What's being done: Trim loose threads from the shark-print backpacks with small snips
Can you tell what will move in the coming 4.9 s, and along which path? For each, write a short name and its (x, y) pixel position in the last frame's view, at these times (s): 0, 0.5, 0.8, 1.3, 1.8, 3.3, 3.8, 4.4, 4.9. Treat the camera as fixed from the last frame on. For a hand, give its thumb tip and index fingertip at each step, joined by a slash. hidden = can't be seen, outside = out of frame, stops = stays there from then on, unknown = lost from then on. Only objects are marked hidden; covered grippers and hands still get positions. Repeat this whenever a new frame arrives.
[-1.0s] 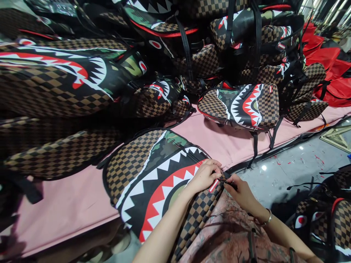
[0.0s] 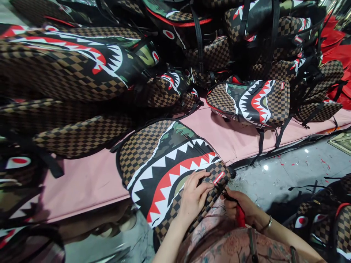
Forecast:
small thread snips with red ribbon: (228, 196) (223, 192) (242, 168) (234, 166) (236, 164) (229, 166) (232, 163) (231, 164) (227, 167)
left hand: (208, 188)/(213, 187) (205, 189)/(209, 188) (202, 199)/(207, 190) (205, 208)/(207, 202) (198, 204)/(200, 201) (199, 195)/(204, 197) (213, 175)/(215, 179) stops
right hand: (228, 190)/(222, 200) (226, 191)/(222, 197) (239, 172)/(235, 167) (233, 169)/(229, 166) (234, 167)/(231, 166) (229, 170)/(225, 168) (232, 166)/(230, 165) (230, 167)/(229, 167) (227, 170)/(227, 170)

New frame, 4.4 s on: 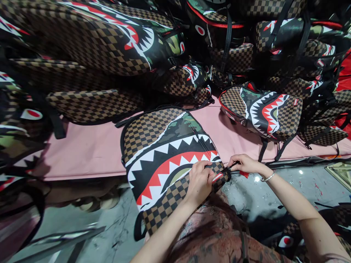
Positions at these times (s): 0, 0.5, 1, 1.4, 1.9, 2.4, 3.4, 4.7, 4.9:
checkered shark-print backpack: (172, 164) (172, 165) (173, 165) (172, 166) (172, 168) (171, 168) (171, 156) (181, 159) (193, 166)
small thread snips with red ribbon: (231, 167) (227, 168) (226, 170) (223, 173) (221, 174) (222, 172) (188, 123) (241, 150) (227, 148)
left hand: (212, 172)/(213, 178) (212, 172)/(212, 178) (212, 173)/(213, 179) (211, 174)/(212, 179) (209, 173)/(210, 178) (194, 172)/(192, 167) (177, 120)/(178, 123) unknown
right hand: (231, 169)/(229, 169) (227, 172)/(226, 171) (226, 173)/(224, 172) (224, 174)/(223, 174) (220, 176)/(220, 176) (223, 176)/(222, 174) (191, 125)/(190, 123) (238, 146)/(231, 148) (206, 153)/(206, 128)

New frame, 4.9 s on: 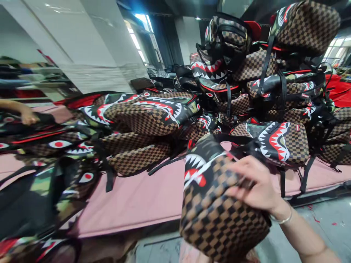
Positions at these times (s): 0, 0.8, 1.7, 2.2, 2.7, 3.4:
checkered shark-print backpack: (219, 201) (233, 189) stops
small thread snips with red ribbon: (242, 183) (230, 220) (221, 212) (218, 207) (203, 193) (215, 207)
right hand: (227, 189)/(225, 169) (226, 222)/(225, 219) (221, 211)/(218, 211) (221, 206)/(219, 207) (201, 198)/(202, 198) (219, 206)/(216, 207)

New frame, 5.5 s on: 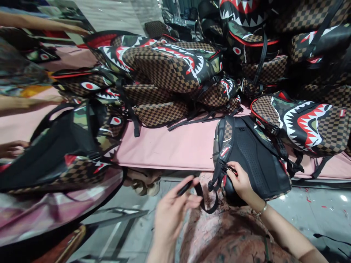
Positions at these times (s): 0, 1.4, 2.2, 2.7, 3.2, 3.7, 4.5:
small thread snips with red ribbon: (230, 169) (224, 185) (228, 167) (224, 164) (225, 179) (225, 179) (236, 168)
right hand: (228, 171)/(226, 166) (227, 187)/(224, 186) (215, 172)/(223, 171) (214, 170)/(219, 164) (227, 180)/(224, 177) (228, 180)/(226, 177) (233, 172)/(232, 167)

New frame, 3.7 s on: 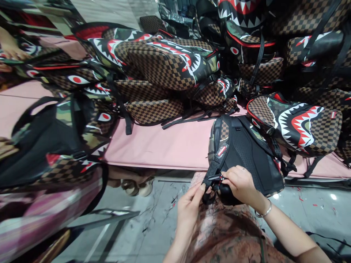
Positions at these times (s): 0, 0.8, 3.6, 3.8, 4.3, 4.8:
checkered shark-print backpack: (245, 157) (244, 158) (241, 160) stops
small thread snips with red ribbon: (219, 178) (232, 168) (216, 177) (215, 178) (221, 184) (220, 183)
left hand: (206, 186)/(208, 180) (164, 187)/(151, 179) (204, 180)/(203, 184) (197, 183)/(198, 188) stops
right hand: (223, 180)/(221, 177) (228, 171)/(227, 166) (207, 185)/(208, 182) (209, 184)/(209, 181) (218, 186)/(215, 187) (217, 185)/(216, 186)

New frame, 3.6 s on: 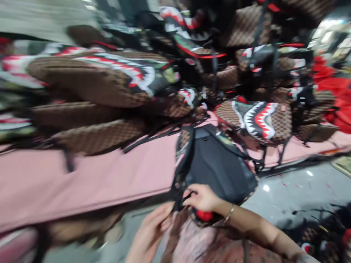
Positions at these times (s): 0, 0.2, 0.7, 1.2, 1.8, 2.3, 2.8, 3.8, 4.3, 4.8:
checkered shark-print backpack: (214, 168) (211, 174) (211, 172) (210, 171) (205, 172) (206, 173) (205, 173) (206, 173) (207, 172) (210, 172)
small thread snips with red ribbon: (190, 194) (188, 196) (195, 200) (193, 200) (197, 198) (195, 200) (195, 196) (195, 195) (194, 194) (191, 189)
left hand: (173, 203)/(173, 208) (163, 210)/(166, 215) (163, 209)/(163, 214) (162, 209)/(165, 213) (161, 207)/(169, 212) (162, 207)/(175, 205) (163, 204)/(180, 205) (164, 201)/(182, 206) (164, 200)/(177, 204) (166, 207)/(161, 220)
right hand: (181, 207)/(181, 203) (182, 205)/(182, 201) (191, 203)/(188, 205) (190, 203)/(189, 204) (194, 202)/(192, 204) (192, 201)/(194, 205) (193, 200)/(193, 200) (193, 198)/(194, 201) (192, 194)/(194, 198) (190, 192)/(189, 192)

